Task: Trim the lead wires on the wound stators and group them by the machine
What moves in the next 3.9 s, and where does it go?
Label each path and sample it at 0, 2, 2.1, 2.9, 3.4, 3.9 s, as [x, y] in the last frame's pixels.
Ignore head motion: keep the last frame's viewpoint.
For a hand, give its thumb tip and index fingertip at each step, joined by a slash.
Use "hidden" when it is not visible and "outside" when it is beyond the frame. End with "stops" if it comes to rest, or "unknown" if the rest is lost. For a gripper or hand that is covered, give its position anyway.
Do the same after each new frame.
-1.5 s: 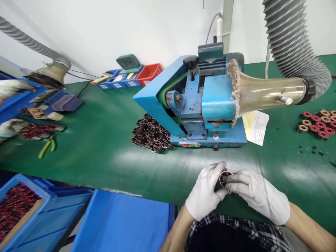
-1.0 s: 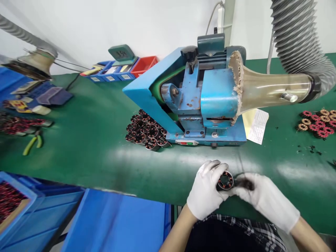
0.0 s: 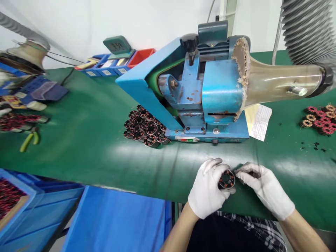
wound stator with metal ring: [227, 179] [223, 180] [224, 182] [227, 180] [228, 183] [227, 187]
left hand: [233, 191]/[231, 171] [220, 192]/[216, 182] [228, 193]/[222, 168] [221, 191]/[225, 160] [225, 186]/[231, 179] [227, 185]/[232, 186]
right hand: [236, 173]/[237, 178] [229, 177]/[225, 177] [230, 172]/[227, 178] unknown

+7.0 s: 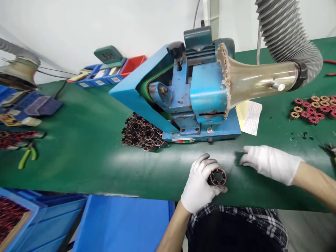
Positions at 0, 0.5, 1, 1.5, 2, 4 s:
wound stator with metal ring: [218, 177] [217, 174] [217, 175] [217, 177] [224, 177] [218, 190]
left hand: [226, 190]/[221, 169] [225, 182]/[220, 167] [224, 183]/[220, 166] [224, 187]/[220, 169] [219, 184]/[228, 173] [224, 193]/[222, 176]

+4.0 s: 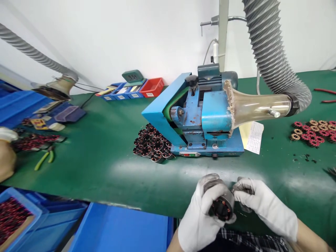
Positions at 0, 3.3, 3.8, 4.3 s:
wound stator with metal ring: [221, 207] [231, 197] [235, 204] [236, 205]
yellow-handled wire cutters: [332, 173] hidden hidden [264, 225]
left hand: [227, 211]/[226, 192] [232, 208]/[240, 207] [238, 212]/[244, 212] [235, 215]/[245, 215]

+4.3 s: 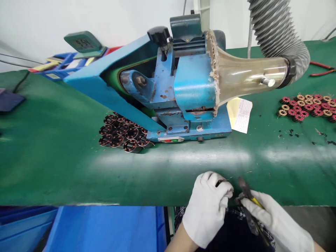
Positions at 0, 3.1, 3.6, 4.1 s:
yellow-handled wire cutters: [248, 197] [251, 204] [236, 198] [236, 196]
left hand: [222, 196]/[231, 194] [220, 188]/[229, 180] [222, 187]/[228, 187] [222, 186]/[228, 187]
right hand: [241, 199]/[240, 207] [251, 216]/[238, 208] [234, 206]/[230, 203] [236, 205]/[232, 203]

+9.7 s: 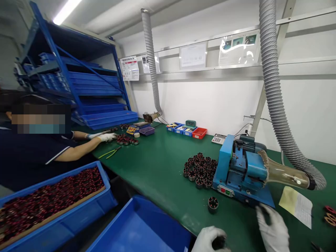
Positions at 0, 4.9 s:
right hand: [252, 207]/[250, 202] [274, 196]/[273, 196]

